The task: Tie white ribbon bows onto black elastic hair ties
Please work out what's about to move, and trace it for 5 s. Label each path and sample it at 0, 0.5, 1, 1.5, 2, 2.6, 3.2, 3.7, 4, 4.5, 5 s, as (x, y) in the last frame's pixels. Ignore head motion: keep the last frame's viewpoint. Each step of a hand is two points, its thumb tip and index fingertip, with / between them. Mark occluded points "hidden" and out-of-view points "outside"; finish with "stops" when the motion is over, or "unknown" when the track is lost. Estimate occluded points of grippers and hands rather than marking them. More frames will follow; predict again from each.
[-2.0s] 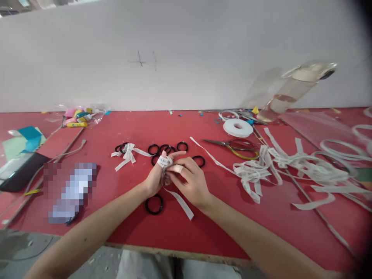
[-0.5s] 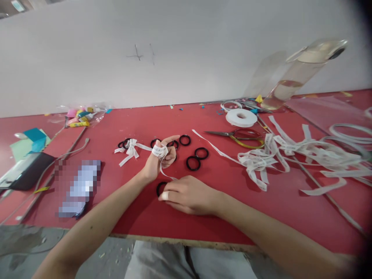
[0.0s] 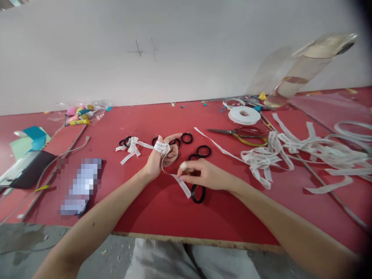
white printed ribbon strip: (162, 151) (161, 150) (172, 143) (178, 157) (177, 158) (177, 158) (172, 152) (162, 149) (159, 148) (160, 148) (162, 150)
left hand: (161, 132)/(183, 136) (159, 131)/(183, 134) (175, 142)/(185, 148) (186, 166)/(189, 143) unknown
right hand: (179, 177)/(181, 179) (172, 174)/(179, 169) (202, 142)/(205, 147) (183, 163)/(181, 160) (181, 164)/(181, 158) (181, 165)/(181, 161) (190, 161)/(187, 155) (175, 166)/(180, 169) (178, 169)/(182, 174) (180, 171)/(181, 173) (180, 167)/(183, 170)

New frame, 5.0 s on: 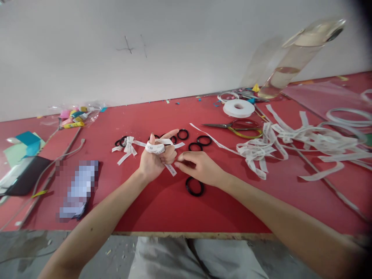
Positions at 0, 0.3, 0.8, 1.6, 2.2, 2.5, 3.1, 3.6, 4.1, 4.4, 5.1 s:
white printed ribbon strip: (156, 148) (164, 154) (155, 147) (162, 156) (168, 161) (168, 160) (166, 157) (172, 134) (165, 143) (160, 154) (161, 154)
black elastic hair tie: (195, 186) (195, 186) (190, 188) (189, 152) (193, 145) (192, 145) (187, 147) (167, 147) (162, 161) (149, 156) (149, 153)
left hand: (153, 128)/(180, 133) (165, 138)/(189, 139) (154, 130)/(181, 133) (163, 140)/(191, 152) (175, 148)/(201, 163) (174, 147)/(200, 158) (162, 152)/(193, 150) (164, 145)/(188, 140) (178, 172)/(206, 158) (160, 146)/(192, 142) (159, 136)/(180, 134)
right hand: (176, 164)/(179, 167) (185, 150)/(185, 152) (186, 185)/(179, 184) (184, 149)/(181, 149) (192, 136)/(193, 136) (202, 125)/(201, 124) (201, 98)/(197, 98) (212, 72)/(210, 71) (186, 56)/(179, 52) (207, 133)/(209, 144) (169, 174)/(170, 170)

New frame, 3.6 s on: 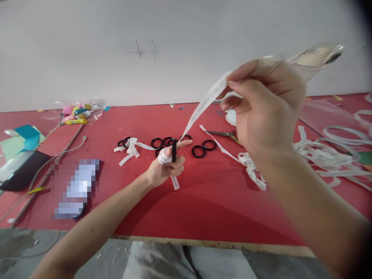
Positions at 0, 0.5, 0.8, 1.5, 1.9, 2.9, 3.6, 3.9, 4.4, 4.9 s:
white printed ribbon strip: (181, 139) (175, 147) (169, 158) (166, 157) (167, 158) (166, 154) (179, 163) (179, 163) (179, 164) (181, 170)
black elastic hair tie: (174, 151) (169, 165) (157, 159) (155, 156) (157, 156) (154, 156) (165, 161) (165, 161) (167, 162) (168, 168)
left hand: (172, 149)/(194, 146) (186, 177)/(211, 165) (169, 150)/(198, 148) (166, 140)/(185, 139) (170, 140)/(187, 140) (164, 135)/(185, 136) (182, 145)/(198, 148) (182, 146)/(198, 148) (188, 157)/(196, 146) (193, 176)/(191, 142)
right hand: (228, 84)/(228, 83) (206, 66)/(202, 63) (221, 142)/(224, 153) (173, 178)/(174, 175) (169, 181)/(172, 184) (178, 174)/(179, 176) (185, 165)/(181, 167) (187, 163)/(184, 171) (190, 164)/(185, 164) (197, 161)/(200, 156)

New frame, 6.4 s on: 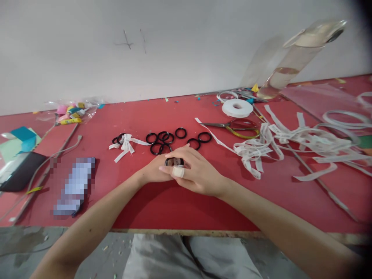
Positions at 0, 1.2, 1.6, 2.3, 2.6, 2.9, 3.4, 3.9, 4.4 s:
white printed ribbon strip: (171, 163) (164, 162) (164, 158) (172, 162) (172, 163) (172, 164) (164, 158) (159, 148) (164, 148)
black elastic hair tie: (174, 163) (182, 159) (183, 153) (184, 154) (185, 158) (187, 160) (178, 161) (169, 150) (174, 150)
right hand: (175, 173)/(160, 170) (182, 162)/(182, 153) (180, 157)/(189, 152) (190, 157)/(181, 147) (188, 153)/(180, 151) (185, 155)/(178, 151) (187, 154)/(176, 149) (186, 157)/(177, 151) (190, 145)/(195, 155)

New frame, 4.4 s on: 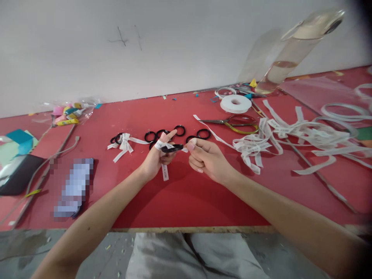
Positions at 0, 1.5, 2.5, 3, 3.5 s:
white printed ribbon strip: (163, 146) (174, 163) (159, 151) (162, 153) (171, 158)
black elastic hair tie: (173, 148) (185, 164) (175, 154) (175, 151) hidden
left hand: (166, 132)/(179, 131) (188, 173)/(192, 145) (161, 138)/(182, 130) (166, 142)/(175, 130) unknown
right hand: (189, 143)/(194, 153) (194, 135)/(190, 141) (194, 135)/(190, 143) (180, 153)/(184, 149) (180, 160)/(179, 163)

